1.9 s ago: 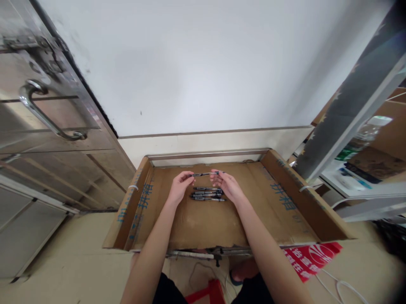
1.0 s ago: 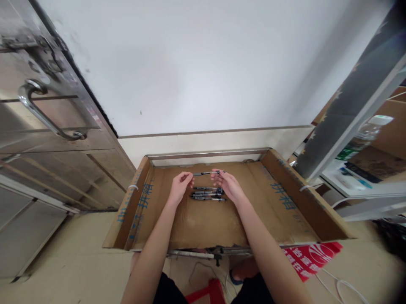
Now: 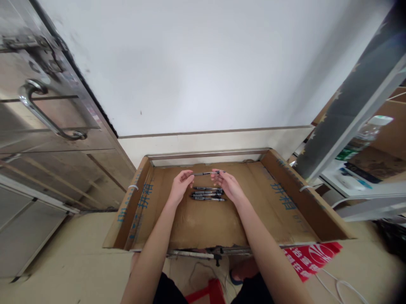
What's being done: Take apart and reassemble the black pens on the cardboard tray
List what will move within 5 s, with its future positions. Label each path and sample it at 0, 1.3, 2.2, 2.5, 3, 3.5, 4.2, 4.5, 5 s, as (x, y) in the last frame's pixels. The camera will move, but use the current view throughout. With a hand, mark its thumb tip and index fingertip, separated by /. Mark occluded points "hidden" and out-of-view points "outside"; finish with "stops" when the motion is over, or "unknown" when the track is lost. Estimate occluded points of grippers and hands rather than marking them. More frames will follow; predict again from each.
black pen: (206, 173) (205, 173) (205, 173) (205, 173) (205, 173) (204, 182) hidden hidden hidden
clear pen barrel: (213, 172) (213, 172) (213, 172) (214, 171) (214, 172) (212, 181) hidden hidden hidden
left hand: (193, 176)/(193, 174) (193, 176)/(193, 177) (193, 176)/(192, 175) (193, 176)/(193, 175) (193, 177)/(193, 176) (193, 183)/(195, 182) (207, 205)/(209, 183) (204, 202)/(208, 183) (202, 204)/(206, 184)
right hand: (221, 172)/(214, 171) (221, 172)/(214, 171) (224, 171)/(216, 170) (224, 170)/(216, 170) (223, 170)/(216, 170) (217, 179)/(213, 178) (212, 181)/(209, 180) (208, 183)/(207, 180) (211, 198)/(212, 180)

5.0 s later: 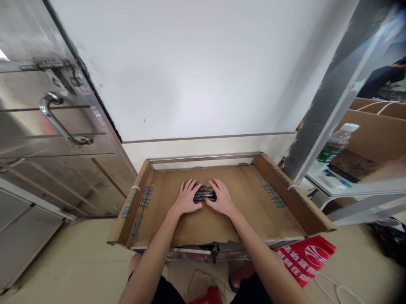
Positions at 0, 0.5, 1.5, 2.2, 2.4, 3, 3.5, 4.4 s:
bunch of black pens: (204, 193) (204, 189) (201, 181) stops
left hand: (199, 204)/(203, 185) (199, 197)/(204, 182) (197, 187)/(199, 174) (192, 186)/(193, 186) (197, 191)/(196, 189) (200, 193)/(201, 189) (200, 191)/(201, 194) (200, 191)/(201, 189)
right hand: (208, 198)/(209, 182) (206, 195)/(206, 181) (208, 184)/(207, 172) (213, 184)/(207, 184) (212, 186)/(207, 187) (203, 191)/(201, 191) stops

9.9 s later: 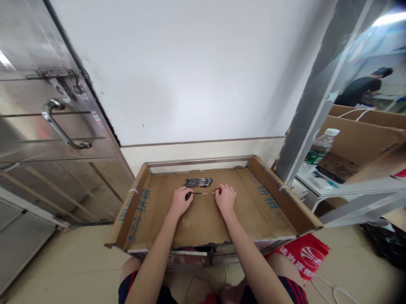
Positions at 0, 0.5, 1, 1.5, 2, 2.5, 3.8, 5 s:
black pen: (195, 193) (197, 194) (188, 189) (191, 191) (191, 191) (188, 191) (180, 192) (188, 194)
clear pen barrel: (216, 192) (226, 195) stops
left hand: (192, 194)/(194, 194) (195, 194)/(197, 193) (188, 191)/(189, 191) (192, 190)/(194, 191) (191, 190)/(193, 190) (189, 194)/(191, 193) (181, 195)/(182, 190) (189, 195)/(191, 190)
right hand: (220, 188)/(216, 190) (204, 194)/(201, 194) (207, 191)/(204, 190) (205, 192)/(202, 191) (206, 191)/(203, 191) (207, 189)/(204, 189) (206, 196)/(202, 194) (207, 195)/(203, 193)

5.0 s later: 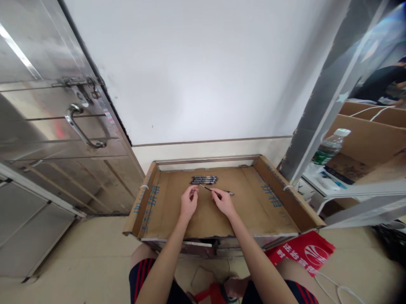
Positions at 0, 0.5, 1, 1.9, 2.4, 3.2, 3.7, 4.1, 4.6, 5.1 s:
left hand: (196, 192)/(197, 187) (197, 191)/(198, 190) (198, 191)/(200, 195) (201, 193)/(202, 195) (197, 192)/(199, 195) (195, 191)/(195, 193) (196, 192)/(196, 193) (194, 191)/(196, 194) stops
right hand: (212, 192)/(208, 190) (210, 194)/(205, 193) (214, 190)/(211, 189) (220, 185)/(216, 185) (220, 187)/(216, 186) (220, 187)/(216, 187) (219, 188)/(215, 188) (221, 187)/(215, 188) (219, 188)/(213, 189) (217, 189)/(211, 190)

